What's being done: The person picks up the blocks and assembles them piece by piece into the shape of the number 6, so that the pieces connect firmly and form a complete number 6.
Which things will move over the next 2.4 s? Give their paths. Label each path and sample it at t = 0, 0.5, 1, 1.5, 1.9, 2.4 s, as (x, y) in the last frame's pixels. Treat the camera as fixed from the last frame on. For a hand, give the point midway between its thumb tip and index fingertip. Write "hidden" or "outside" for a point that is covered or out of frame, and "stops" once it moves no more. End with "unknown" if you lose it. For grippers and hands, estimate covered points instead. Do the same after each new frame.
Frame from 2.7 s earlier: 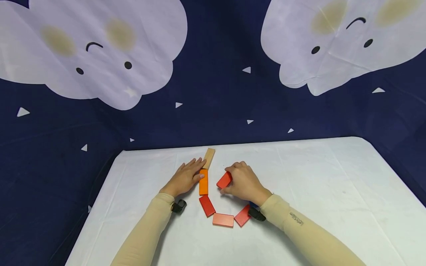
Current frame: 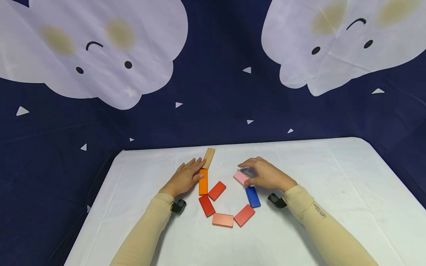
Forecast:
right hand: (242, 176) (242, 180) (240, 181) (239, 183) stops

